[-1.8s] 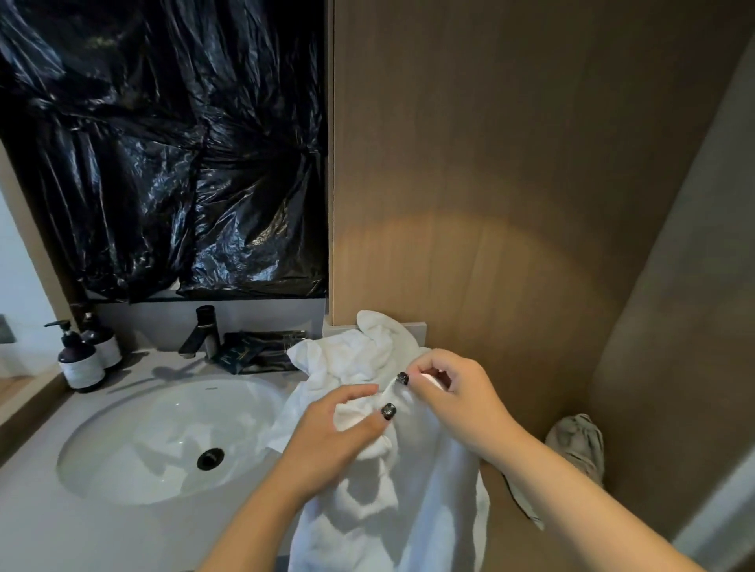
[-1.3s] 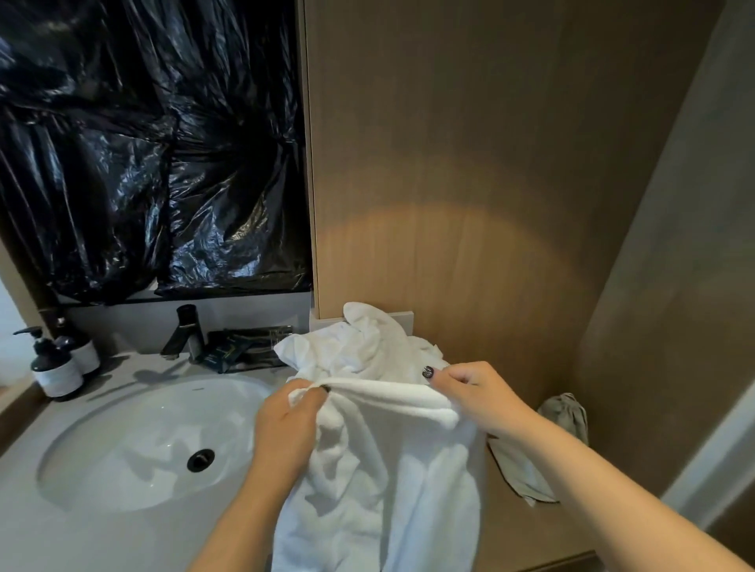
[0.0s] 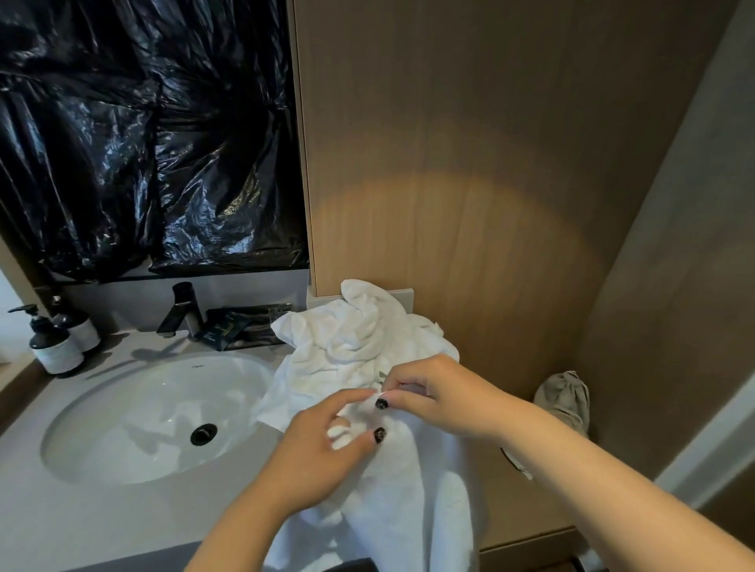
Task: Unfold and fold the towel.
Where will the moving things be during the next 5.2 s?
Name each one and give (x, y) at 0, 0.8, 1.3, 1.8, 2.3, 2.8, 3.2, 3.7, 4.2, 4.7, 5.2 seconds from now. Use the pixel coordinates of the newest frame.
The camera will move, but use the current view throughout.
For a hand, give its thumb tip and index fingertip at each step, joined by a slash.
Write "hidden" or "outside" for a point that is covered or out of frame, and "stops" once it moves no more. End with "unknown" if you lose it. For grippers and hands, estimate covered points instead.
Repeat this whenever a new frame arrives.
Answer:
white towel: (383, 495) (410, 506) (382, 476) (399, 488) (350, 479) (340, 473) (340, 470) (358, 471) (314, 455) (320, 444) (374, 423)
left hand: (378, 431)/(379, 399) (403, 422)/(406, 400) (338, 396)/(339, 397) (349, 378)/(347, 378) (336, 362)/(340, 379) (318, 395)/(347, 376) (335, 397)/(348, 383) (331, 398)/(349, 382) (249, 362)/(254, 318) (218, 345)/(222, 305) (232, 336)/(239, 314)
right hand: (381, 397)/(384, 407) (390, 394)/(396, 402) (452, 389)/(466, 404) (446, 392)/(422, 388) (382, 382)/(373, 394) (342, 371)/(341, 362) (336, 380)/(338, 372) (341, 383)/(342, 378) (389, 448)/(411, 457) (440, 393)/(463, 404) (483, 309)/(484, 296)

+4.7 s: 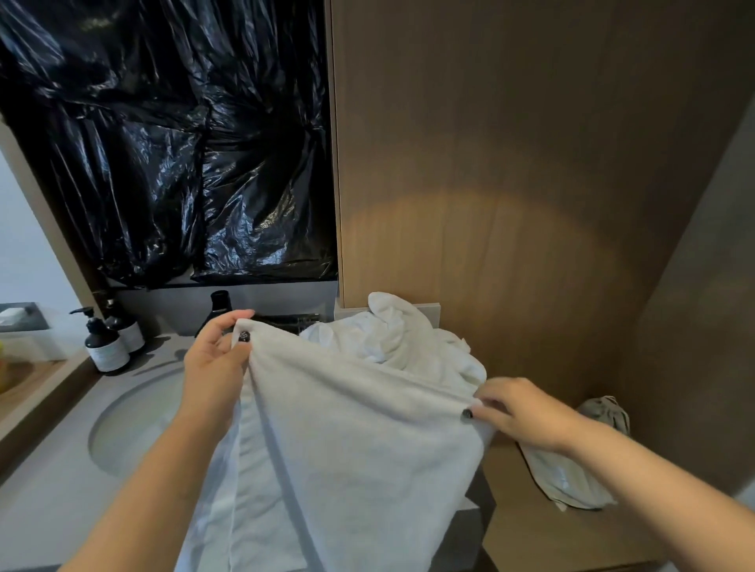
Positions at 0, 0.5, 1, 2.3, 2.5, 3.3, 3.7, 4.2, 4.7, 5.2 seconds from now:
white towel: (342, 454) (396, 437) (358, 436) (399, 435) (407, 444) (430, 485) (406, 461) (381, 394) (380, 385) (384, 395)
left hand: (250, 352)/(255, 314) (264, 343)/(271, 323) (245, 331)/(248, 297) (260, 347)/(275, 332) (277, 347)/(280, 339) (283, 403)/(286, 387) (258, 379)/(270, 365) (285, 325)/(288, 317) (312, 349)/(300, 333) (284, 442)/(282, 425)
right hand: (464, 410)/(489, 424) (511, 326)/(513, 313) (493, 377)/(521, 395) (525, 318)/(519, 314) (535, 329)/(529, 323) (537, 393)/(532, 395) (496, 353)/(493, 355) (433, 323)/(442, 302) (359, 348)/(367, 322) (351, 415)/(351, 386)

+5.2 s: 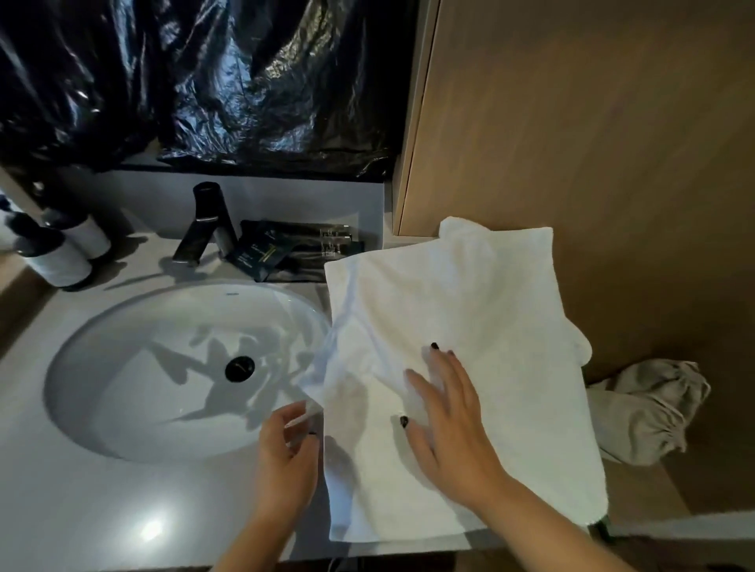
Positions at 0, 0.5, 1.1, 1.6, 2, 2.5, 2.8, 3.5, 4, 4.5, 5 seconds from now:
white towel: (458, 387) (468, 390) (458, 399) (447, 407) (442, 410) (451, 404) (453, 397) (435, 425) (431, 432) (430, 432) (434, 423)
left hand: (310, 430)/(307, 407) (359, 511)/(347, 509) (372, 513)/(357, 513) (345, 536)/(344, 560) (326, 548)/(346, 554) (340, 529)/(339, 546) (315, 514)/(316, 532) (289, 554)/(283, 503) (278, 490)/(282, 486) (292, 412)/(286, 419) (382, 509)/(375, 444)
right hand: (409, 414)/(410, 370) (392, 530)/(390, 485) (388, 526)/(391, 527) (379, 530)/(376, 502) (342, 559)/(342, 535) outside/(399, 541) (442, 560)/(436, 503) (542, 561)/(536, 553) (463, 502)/(460, 462) (431, 524)/(431, 465) (441, 502)/(451, 449)

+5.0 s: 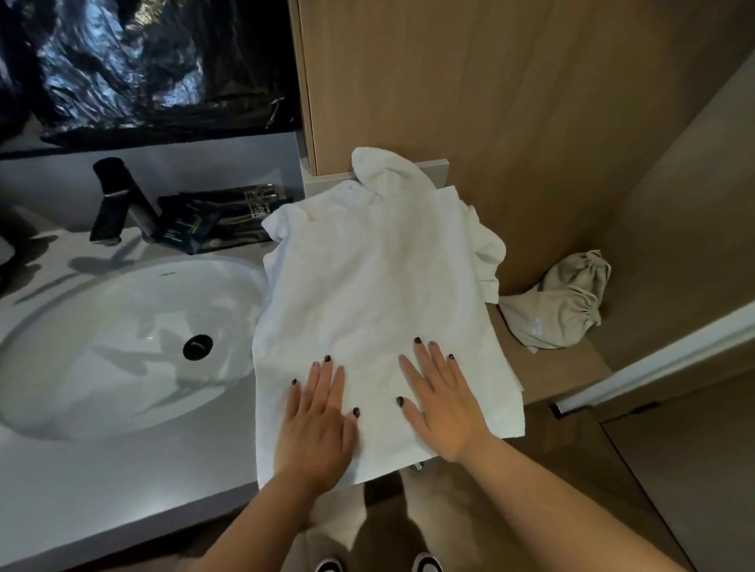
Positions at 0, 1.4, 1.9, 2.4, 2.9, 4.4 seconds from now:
white towel: (383, 333) (386, 337) (372, 313) (377, 316) (377, 320) (531, 494)
left hand: (352, 409)/(336, 363) (347, 284)/(342, 242) (337, 283)/(327, 246) (282, 256)/(272, 255) (240, 246)/(248, 269) (484, 299)/(493, 319)
right hand: (401, 393)/(403, 352) (365, 268)/(362, 223) (368, 255)/(376, 211) (413, 217)/(431, 202) (454, 205)/(462, 199) (549, 313)/(532, 321)

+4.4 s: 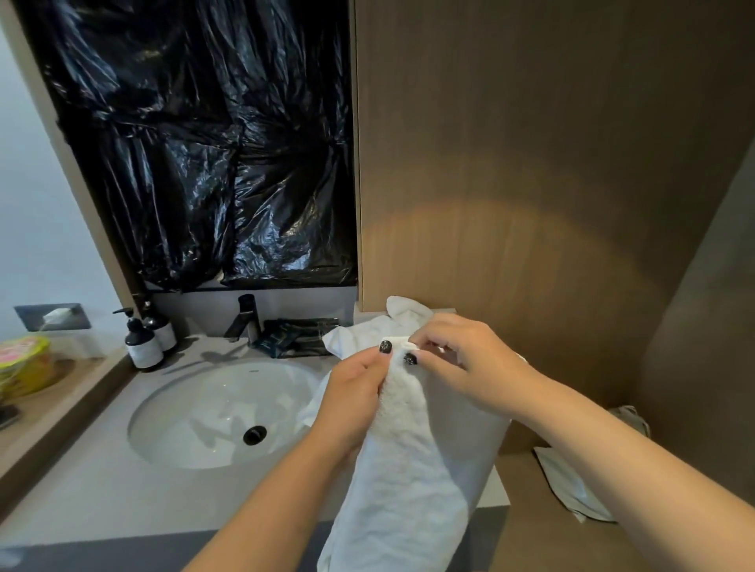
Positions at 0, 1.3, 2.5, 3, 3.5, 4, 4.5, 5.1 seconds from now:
white towel: (413, 460) (356, 429) (407, 453) (432, 449) (445, 453) (387, 475) stops
left hand: (397, 352)/(409, 369) (326, 342)/(336, 337) (375, 353)/(390, 347) (405, 425)/(395, 430) (389, 490)/(380, 497) (309, 443)/(296, 455) (321, 430)/(311, 433) (363, 466)/(355, 431)
right hand: (410, 351)/(411, 359) (392, 362)/(398, 360) (398, 360)/(387, 348) (421, 316)/(422, 319) (489, 311)/(487, 321) (487, 405)/(485, 415) (479, 421)/(477, 424) (387, 472)/(393, 435)

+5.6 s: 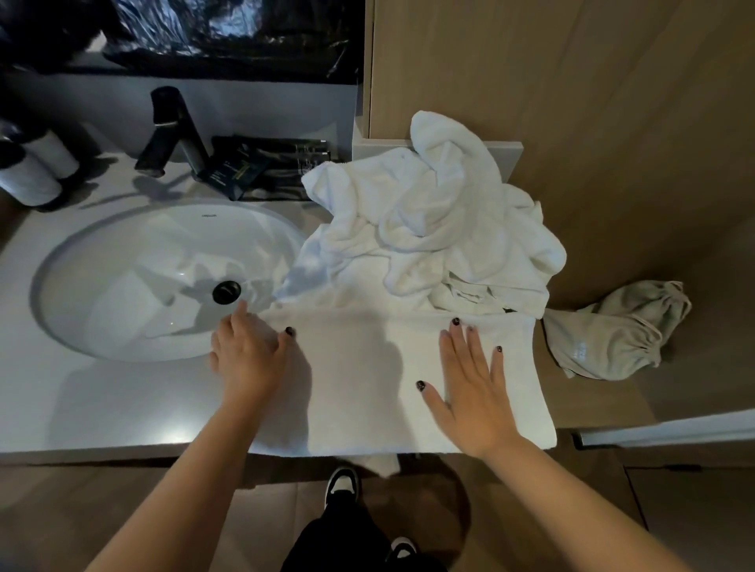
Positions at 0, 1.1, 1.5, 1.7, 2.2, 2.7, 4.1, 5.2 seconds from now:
white towel: (387, 381) (393, 378) (393, 381) (391, 380) (397, 375) (396, 350) (396, 342) (391, 350)
left hand: (283, 330)/(244, 306) (357, 386)/(355, 342) (383, 464)/(380, 388) (352, 466)/(377, 389) (289, 442)/(315, 406) (261, 332)/(258, 342) (332, 337)/(324, 299) (393, 339)/(371, 312)
right hand: (425, 380)/(448, 330) (399, 389)/(400, 342) (403, 455)/(400, 381) (425, 445)/(405, 386) (496, 425)/(470, 393) (534, 343)/(529, 339) (389, 352)/(390, 310) (496, 358)/(511, 357)

